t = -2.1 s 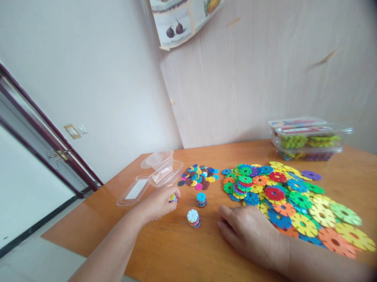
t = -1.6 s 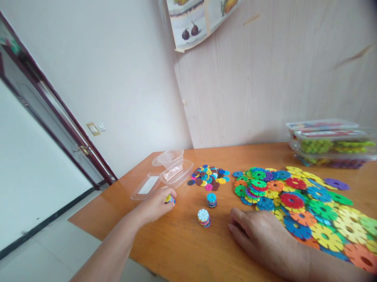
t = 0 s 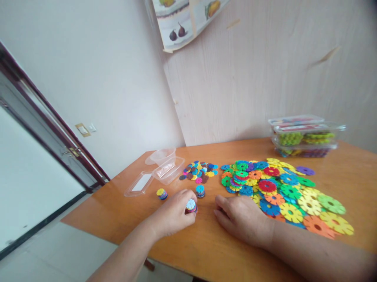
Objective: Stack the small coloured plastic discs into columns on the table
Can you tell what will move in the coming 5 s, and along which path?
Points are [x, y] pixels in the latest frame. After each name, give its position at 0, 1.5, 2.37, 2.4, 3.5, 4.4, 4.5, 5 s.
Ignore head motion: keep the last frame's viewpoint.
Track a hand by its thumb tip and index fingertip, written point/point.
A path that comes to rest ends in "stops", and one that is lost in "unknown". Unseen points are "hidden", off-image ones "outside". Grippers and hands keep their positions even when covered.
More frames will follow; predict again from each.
white-topped stack of small discs: [191, 206] [150, 201] stops
small yellow disc: hidden [194, 211] [194, 211] [194, 211] [180, 195] [170, 191] stops
left hand: [191, 213]/[195, 208] [155, 205]/[154, 198] [154, 204]/[154, 199] [154, 204]/[154, 198] [190, 213]/[187, 201] [186, 210]/[180, 195] [177, 205]/[175, 193] [136, 192]/[137, 194]

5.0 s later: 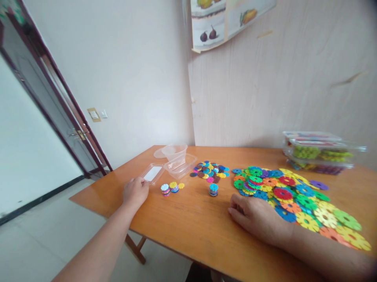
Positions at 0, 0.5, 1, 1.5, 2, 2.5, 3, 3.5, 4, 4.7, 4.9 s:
small brown disc: hidden hidden [201, 173] [183, 184] [183, 184] [183, 186] [185, 188] [185, 188] [185, 188] hidden hidden
small black disc: [193, 175] [193, 175] [193, 175] hidden hidden hidden hidden [194, 175] [190, 179] [187, 188] [187, 188]
right hand: [235, 209]/[237, 214] [213, 177]/[212, 177] [202, 180]/[206, 179] [183, 186]/[186, 183] [185, 187]/[181, 184] [185, 189]/[182, 188] [190, 183]/[188, 181] [194, 177]/[192, 175] [191, 182]/[191, 179] [196, 177]/[195, 174] [197, 178]/[194, 176]

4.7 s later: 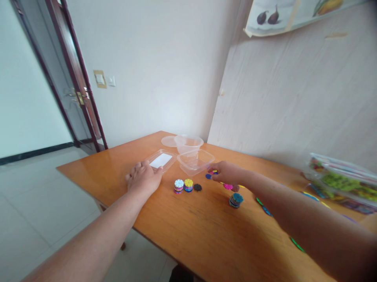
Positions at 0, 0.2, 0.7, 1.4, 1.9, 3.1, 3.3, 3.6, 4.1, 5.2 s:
small dark blue disc: [209, 176] [208, 176] [199, 182] [198, 186] [198, 186] hidden hidden hidden hidden hidden
small yellow disc: hidden hidden hidden [220, 179] hidden [197, 186] [197, 186] [197, 186] [197, 186] hidden
small teal disc: hidden hidden hidden hidden hidden hidden hidden [223, 178] [226, 178] [198, 185]
right hand: [211, 178]/[208, 173] [211, 179]/[207, 176] [202, 186]/[201, 182] [223, 184]/[218, 181] [210, 184]/[206, 179] [222, 179]/[224, 176] [232, 185]/[229, 178] [229, 187]/[224, 185] [228, 185]/[224, 181] [199, 191]/[199, 184]

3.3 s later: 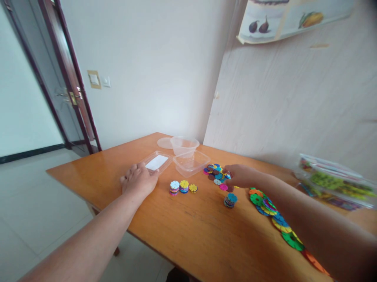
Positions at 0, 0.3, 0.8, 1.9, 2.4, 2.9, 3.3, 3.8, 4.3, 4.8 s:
small teal disc: hidden [218, 179] [221, 179] [194, 186] stops
small teal disc: hidden [210, 178] [210, 178] [210, 178] [210, 178] [210, 178] [206, 178] [208, 179] [209, 179] [198, 182]
right hand: [227, 186]/[224, 179] [224, 187]/[220, 186] [223, 185]/[220, 182] [195, 192]/[195, 185] [211, 180]/[210, 177] [210, 181]/[214, 181] [209, 184]/[209, 179] [203, 186]/[202, 180] [211, 184]/[213, 180] [200, 189]/[202, 182]

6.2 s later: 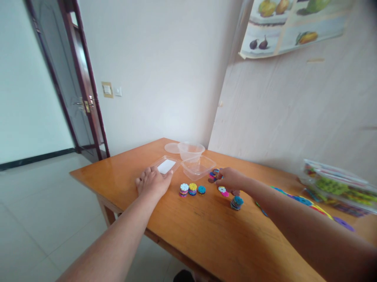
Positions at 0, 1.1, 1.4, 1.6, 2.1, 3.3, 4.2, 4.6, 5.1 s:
small black disc: [219, 177] [201, 188] [201, 188] [201, 188] [201, 188] hidden hidden hidden hidden
small yellow disc: hidden hidden [221, 185] [222, 184] [211, 181] [201, 189] [201, 189] hidden hidden
small white disc: [222, 189] [222, 189] [222, 189] [222, 189] [222, 189] [224, 190] [203, 189] stops
left hand: [171, 171]/[156, 170] [174, 182]/[180, 183] [175, 182]/[180, 182] [175, 182]/[180, 182] [176, 181]/[178, 184] stops
right hand: [217, 186]/[219, 186] [225, 187]/[225, 187] [222, 190]/[224, 190] [223, 190]/[226, 189] [215, 180]/[215, 182] [223, 190]/[224, 189] [203, 197]/[201, 184] [204, 191]/[204, 183] [232, 196]/[226, 193]

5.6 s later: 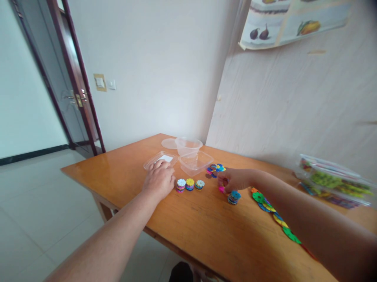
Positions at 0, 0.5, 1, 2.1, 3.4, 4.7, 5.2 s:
small pink disc: [223, 190] [215, 185] [200, 183] [199, 183] [199, 183] hidden hidden
small brown disc: hidden hidden hidden hidden [208, 180] [199, 183] [199, 183]
right hand: [226, 193]/[223, 188] [215, 186]/[216, 182] [202, 183]/[203, 180] [220, 171]/[213, 168] [211, 180]/[211, 180] [213, 185]/[215, 183] [204, 181]/[206, 179]

